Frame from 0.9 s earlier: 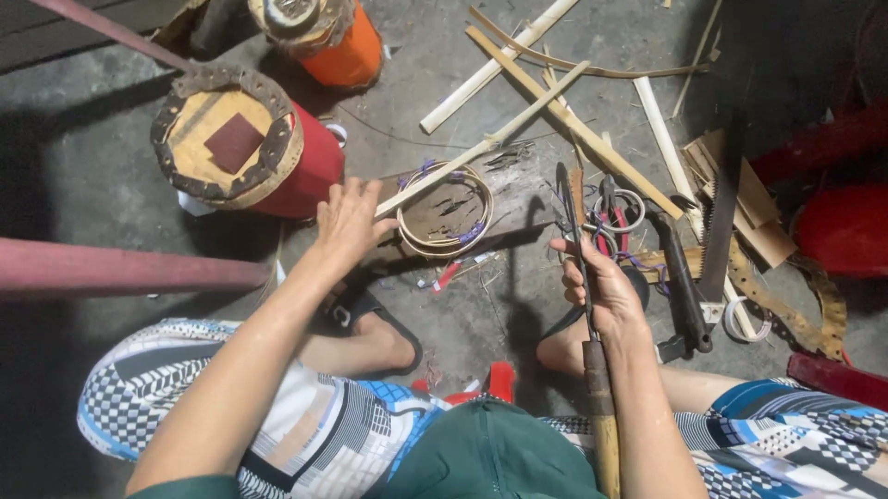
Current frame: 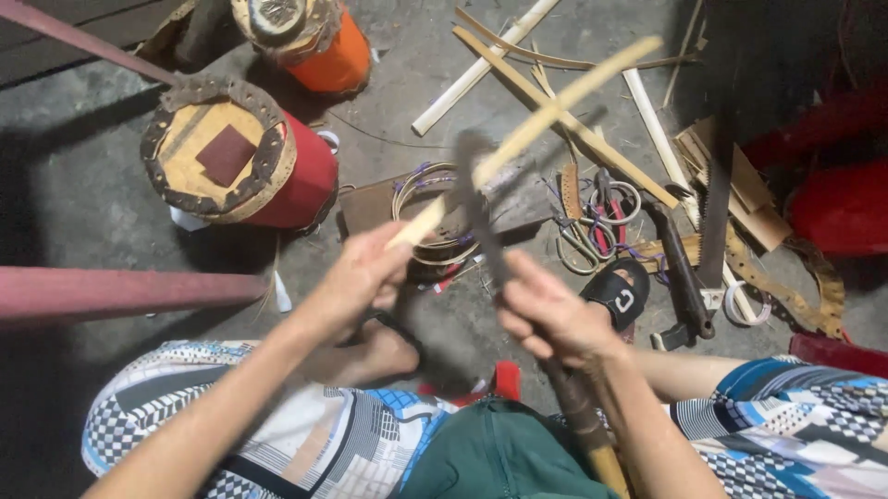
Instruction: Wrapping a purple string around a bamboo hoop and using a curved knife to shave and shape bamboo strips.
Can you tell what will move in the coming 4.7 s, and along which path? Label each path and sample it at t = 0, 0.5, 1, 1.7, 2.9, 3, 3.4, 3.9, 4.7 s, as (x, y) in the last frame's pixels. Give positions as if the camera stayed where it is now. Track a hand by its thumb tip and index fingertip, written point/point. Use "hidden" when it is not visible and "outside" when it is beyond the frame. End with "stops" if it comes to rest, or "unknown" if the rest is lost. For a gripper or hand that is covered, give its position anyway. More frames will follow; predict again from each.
long pale bamboo strip: (511, 146) (511, 232) (544, 232) (546, 226) (443, 205) (460, 188) (479, 228) (472, 251) (459, 256)
curved knife with wooden handle: (534, 333) (527, 348) (594, 342) (590, 341) (568, 355) (531, 365) (521, 351) (546, 349) (619, 324)
left hand: (409, 245)/(426, 228) (394, 317)/(420, 293) (354, 363)/(382, 341) (399, 295)/(392, 320) (386, 232)/(374, 239) (392, 217)/(377, 222) (400, 271)/(398, 250) (414, 310)/(403, 250) (412, 306)/(376, 261)
right hand: (512, 283)/(503, 248) (499, 309)/(487, 270) (583, 280)/(564, 224) (561, 281)/(550, 260) (545, 336)/(526, 318) (516, 362)/(493, 338) (495, 339)/(488, 338) (517, 327)/(501, 318) (586, 286)/(600, 279)

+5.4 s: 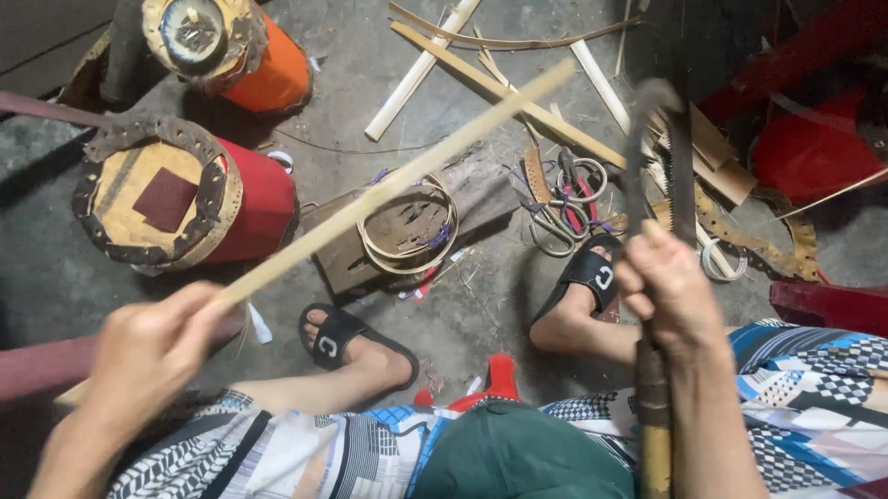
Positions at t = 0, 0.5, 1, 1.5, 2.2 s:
long pale bamboo strip: (322, 233) (495, 225) (449, 248) (473, 235) (417, 289)
curved knife with wooden handle: (648, 305) (598, 298) (612, 300) (620, 303) (599, 337)
left hand: (210, 313)/(219, 302) (334, 320)/(349, 327) (414, 339)/(357, 241) (231, 296)/(232, 246) (384, 312)/(388, 307)
right hand: (624, 247)/(624, 225) (564, 267)/(567, 263) (613, 253)/(565, 226) (622, 235)/(588, 199) (601, 281)/(563, 238)

